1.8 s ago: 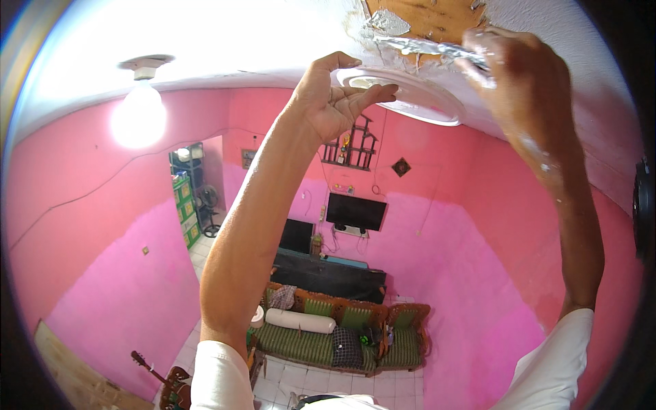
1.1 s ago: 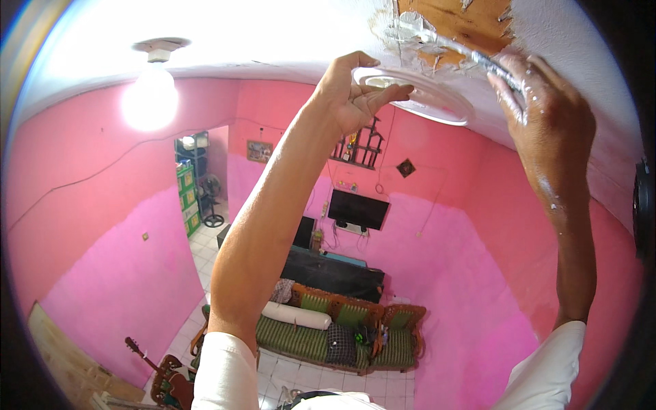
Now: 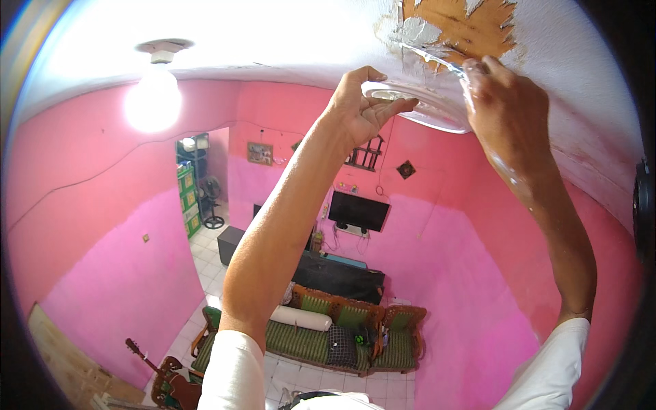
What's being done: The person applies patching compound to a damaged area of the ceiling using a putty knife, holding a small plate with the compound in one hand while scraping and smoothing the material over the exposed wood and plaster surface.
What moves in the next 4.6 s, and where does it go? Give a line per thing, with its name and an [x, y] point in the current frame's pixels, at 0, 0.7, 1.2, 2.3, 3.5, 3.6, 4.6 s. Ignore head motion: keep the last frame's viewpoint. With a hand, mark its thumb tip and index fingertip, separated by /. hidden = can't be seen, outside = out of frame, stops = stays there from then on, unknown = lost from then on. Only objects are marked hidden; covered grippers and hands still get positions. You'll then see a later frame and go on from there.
round white plate of compound: [420, 108] [406, 118] [368, 181] [327, 235] [337, 238] [338, 238] [366, 155]
putty knife with dark handle: [447, 65] [488, 88] [435, 211] [388, 249] [373, 253] [373, 254] [405, 156]
left hand: [379, 74]/[397, 98] [364, 93]/[384, 113] [343, 181]/[348, 174] [337, 269]/[328, 255] [333, 261]/[330, 253] [333, 262]/[331, 253] [347, 156]/[353, 156]
right hand: [476, 85]/[477, 82] [521, 117]/[528, 107] [454, 230]/[456, 218] [405, 265]/[403, 254] [389, 260]/[387, 252] [389, 260]/[387, 253] [415, 167]/[403, 168]

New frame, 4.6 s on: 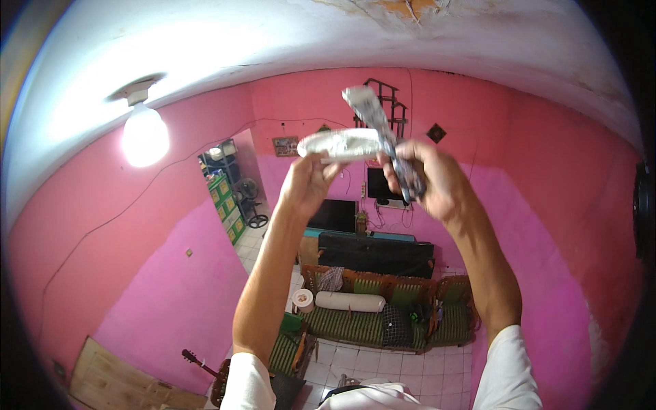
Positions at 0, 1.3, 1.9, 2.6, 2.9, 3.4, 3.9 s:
round white plate of compound: [344, 146] [353, 88] [345, 96] [345, 99] [349, 98] [349, 103] [348, 119]
putty knife with dark handle: [385, 138] [366, 41] [346, 45] [372, 60] [368, 51] [377, 68] [363, 57]
left hand: [320, 154]/[330, 150] [325, 78]/[341, 88] [321, 87]/[336, 92] [315, 89]/[326, 96] [318, 91]/[334, 98] [316, 94]/[332, 100] [316, 109]/[329, 116]
right hand: [401, 151]/[387, 154] [367, 38]/[360, 43] [349, 46]/[338, 50] [376, 56]/[367, 60] [374, 50]/[364, 53] [385, 69]/[370, 71] [368, 58]/[356, 62]

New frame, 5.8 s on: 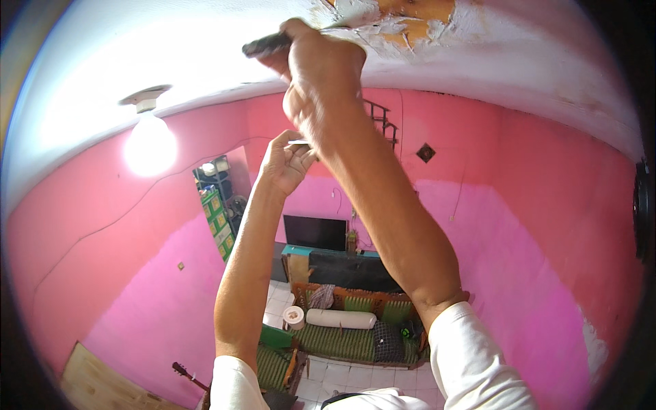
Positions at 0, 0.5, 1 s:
round white plate of compound: [302, 142] [318, 153] [316, 163]
putty knife with dark handle: [290, 37] [340, 86] [339, 79]
left hand: [290, 133]/[301, 137] [287, 148]/[299, 152] [287, 158]/[300, 161]
right hand: [281, 35]/[278, 47] [334, 87]/[329, 89] [336, 77]/[331, 80]

